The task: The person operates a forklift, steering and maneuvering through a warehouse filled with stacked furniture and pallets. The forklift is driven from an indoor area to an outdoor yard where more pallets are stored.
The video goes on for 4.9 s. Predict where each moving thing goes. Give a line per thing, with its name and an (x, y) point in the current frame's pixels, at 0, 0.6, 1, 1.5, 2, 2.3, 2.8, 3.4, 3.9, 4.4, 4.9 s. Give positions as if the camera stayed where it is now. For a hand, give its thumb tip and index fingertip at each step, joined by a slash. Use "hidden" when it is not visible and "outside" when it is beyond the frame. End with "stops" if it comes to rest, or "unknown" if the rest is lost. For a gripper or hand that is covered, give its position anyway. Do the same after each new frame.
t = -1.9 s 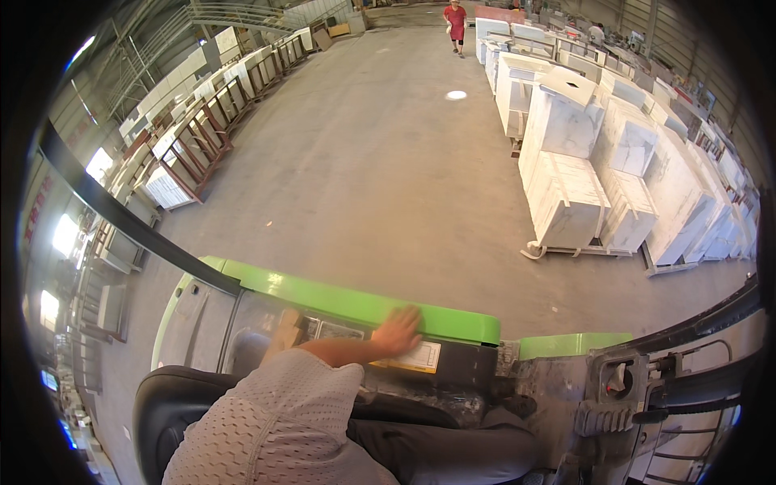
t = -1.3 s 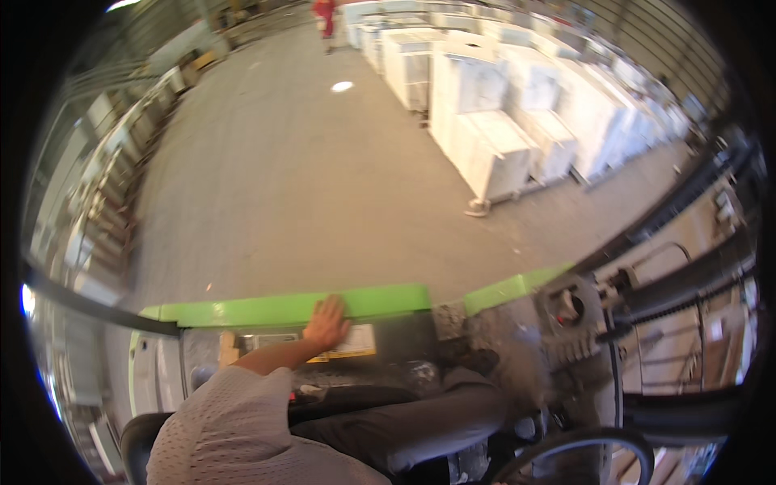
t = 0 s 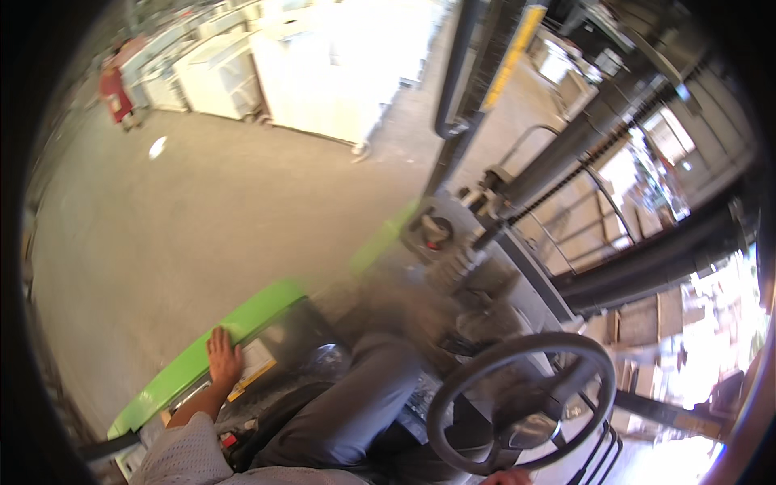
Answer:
black forklift steering wheel: (524, 406) (700, 424) (683, 479) hidden hidden hidden hidden hidden hidden hidden hidden
left hand: (237, 350)/(223, 332) (458, 462)/(443, 455) (656, 443)/(651, 437) unknown
right hand: (502, 469)/(507, 469) (710, 433)/(712, 432) unknown

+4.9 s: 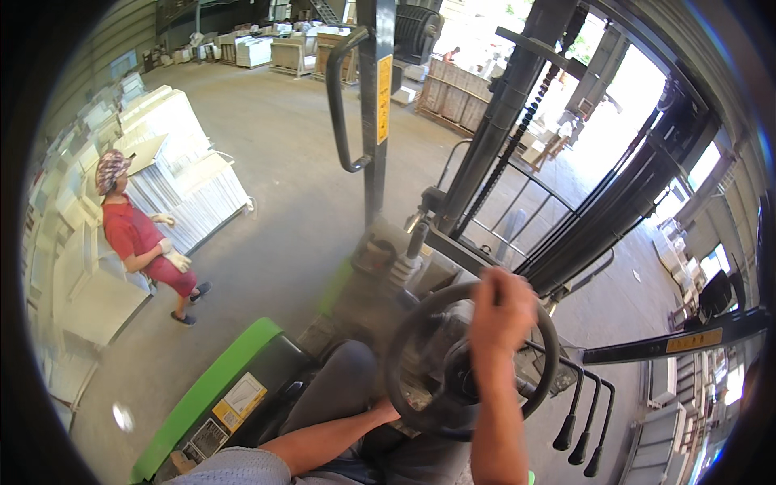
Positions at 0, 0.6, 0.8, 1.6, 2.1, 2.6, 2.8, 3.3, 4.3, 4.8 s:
black forklift steering wheel: (470, 363) (405, 382) (422, 348) (482, 287) (513, 254) (543, 228) (546, 228) (562, 229) (601, 237) (615, 244)
left hand: (418, 397)/(411, 397) (389, 406)/(384, 408) (402, 387)/(396, 388) (462, 316)/(469, 313) (452, 300)/(458, 299) (463, 326)/(465, 325) (472, 321)/(470, 323) (496, 296)/(488, 299) (638, 212)/(646, 210) (655, 231)/(659, 223)
right hand: (482, 288)/(486, 284) (364, 425)/(367, 423) (365, 378)/(366, 375) (417, 273)/(421, 267) (467, 243)/(469, 238) (502, 233)/(504, 231) (506, 243)/(509, 241) (581, 257)/(582, 256) (584, 242)/(587, 240) (635, 257)/(636, 256)

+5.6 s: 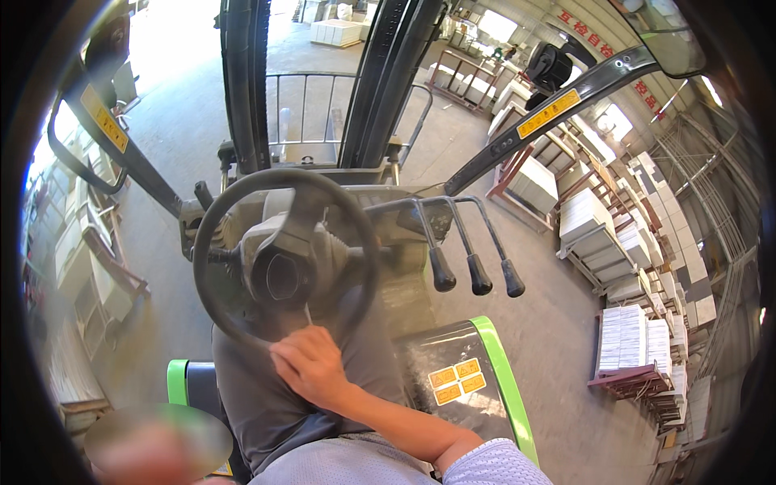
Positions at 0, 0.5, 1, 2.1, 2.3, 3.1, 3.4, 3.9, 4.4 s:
black forklift steering wheel: (285, 263) (279, 201) (285, 162) (295, 121) (313, 127) (312, 91) (302, 75) (282, 69) (270, 68)
left hand: outside (197, 281)/(194, 267) (247, 263)/(234, 251) (257, 223)/(248, 217) (280, 209)/(266, 207) (284, 164)/(271, 167) (277, 153)/(265, 154) (258, 142)/(249, 142) (248, 126)/(239, 127)
right hand: (274, 348)/(275, 343) (330, 172)/(331, 167) (273, 100)/(275, 98) (298, 78)/(302, 77) (329, 78)/(330, 76) (320, 121)/(322, 116) (267, 94)/(269, 89) (277, 43)/(279, 43) (298, 51)/(299, 52)

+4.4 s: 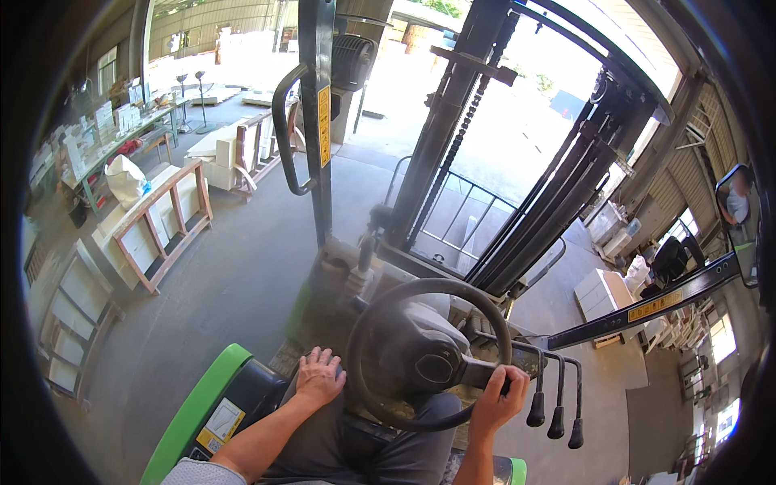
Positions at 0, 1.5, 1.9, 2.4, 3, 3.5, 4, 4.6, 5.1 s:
black forklift steering wheel: (429, 355) (457, 196) (461, 175) (472, 156) (480, 139) (469, 118) (459, 106) (465, 110) (463, 101)
left hand: (344, 373)/(336, 359) (379, 244)/(376, 232) (402, 217)/(398, 205) (422, 194)/(417, 185) (435, 173)/(431, 169) (434, 145)/(430, 142) (427, 129)/(424, 127) (436, 127)/(433, 126) (437, 126)/(433, 125)
right hand: (501, 369)/(501, 371) (406, 176)/(410, 176) (421, 166)/(425, 165) (442, 151)/(445, 150) (456, 136)/(459, 135) (447, 117)/(450, 114) (440, 107)/(443, 104) (480, 113)/(480, 114) (457, 91)/(458, 91)

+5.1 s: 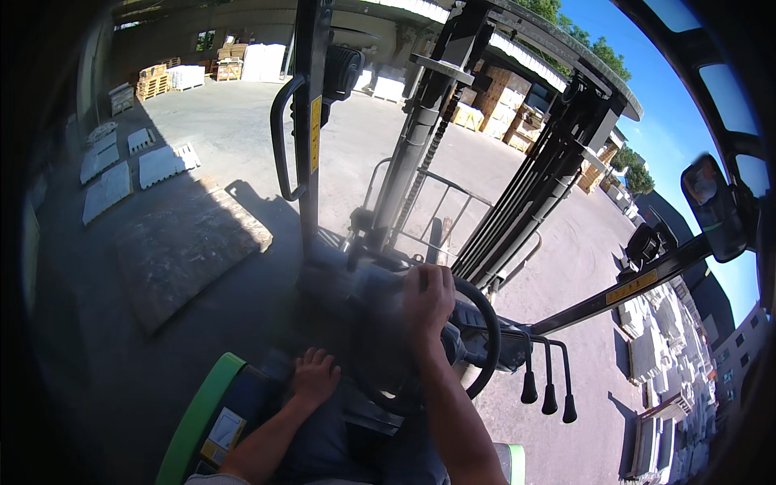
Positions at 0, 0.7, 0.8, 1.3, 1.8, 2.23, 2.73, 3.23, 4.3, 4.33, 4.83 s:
black forklift steering wheel: (422, 341) (396, 205) (390, 187) (360, 130) (271, 122) (327, 118) (351, 91) (363, 91) (444, 101) stops
left hand: (336, 370)/(329, 358) (336, 266)/(330, 260) (333, 248)/(328, 242) (315, 185)/(312, 182) (245, 165)/(243, 163) (296, 144)/(293, 143) (329, 123)/(326, 122) (342, 108)/(340, 108) (422, 119)/(420, 118) stops
right hand: (414, 272)/(419, 274) (344, 219)/(348, 213) (341, 200)/(345, 194) (323, 132)/(324, 127) (295, 100)/(296, 100) (333, 125)/(335, 124) (338, 88)/(339, 86) (370, 94)/(371, 93) (436, 93)/(437, 93) stops

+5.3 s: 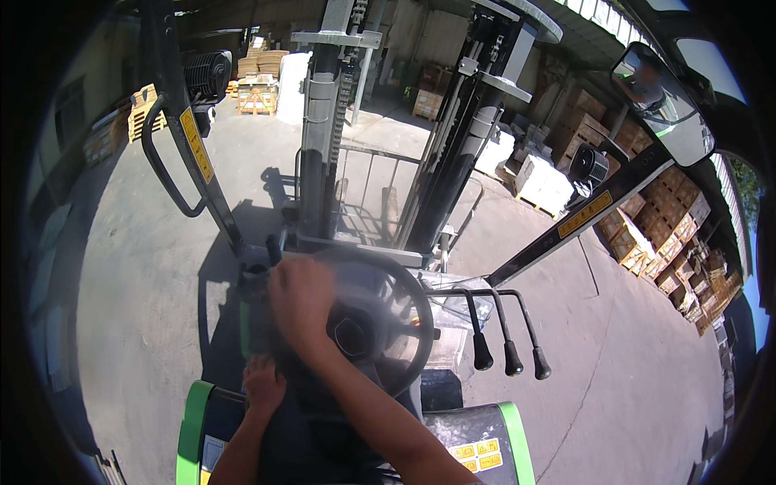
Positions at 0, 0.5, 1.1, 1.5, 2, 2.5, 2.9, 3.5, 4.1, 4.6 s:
black forklift steering wheel: (353, 327) (209, 331) (158, 357) (165, 373) (148, 318) (295, 290) (295, 290) (295, 290) (295, 290) (319, 193)
long black hydraulic control lever: (527, 321) (527, 321) (527, 321) (527, 321) (527, 321) (527, 321) (273, 219) (319, 186) (330, 163) (330, 163)
left hand: (280, 375)/(271, 364) (199, 357)/(195, 350) (165, 377)/(161, 368) (157, 367)/(161, 364) (140, 292)/(144, 298) (193, 236)/(194, 243) (226, 224)/(226, 231) (257, 204)/(257, 210) (293, 188)/(293, 195) (295, 187)/(295, 193)
right hand: (275, 272)/(281, 264) (176, 358)/(174, 354) (148, 394)/(145, 391) (154, 414)/(151, 411) (146, 350)/(143, 346) (215, 275)/(215, 271) (302, 250)/(306, 247) (346, 195)/(350, 197) (365, 206)/(366, 206) (326, 210)/(326, 206)

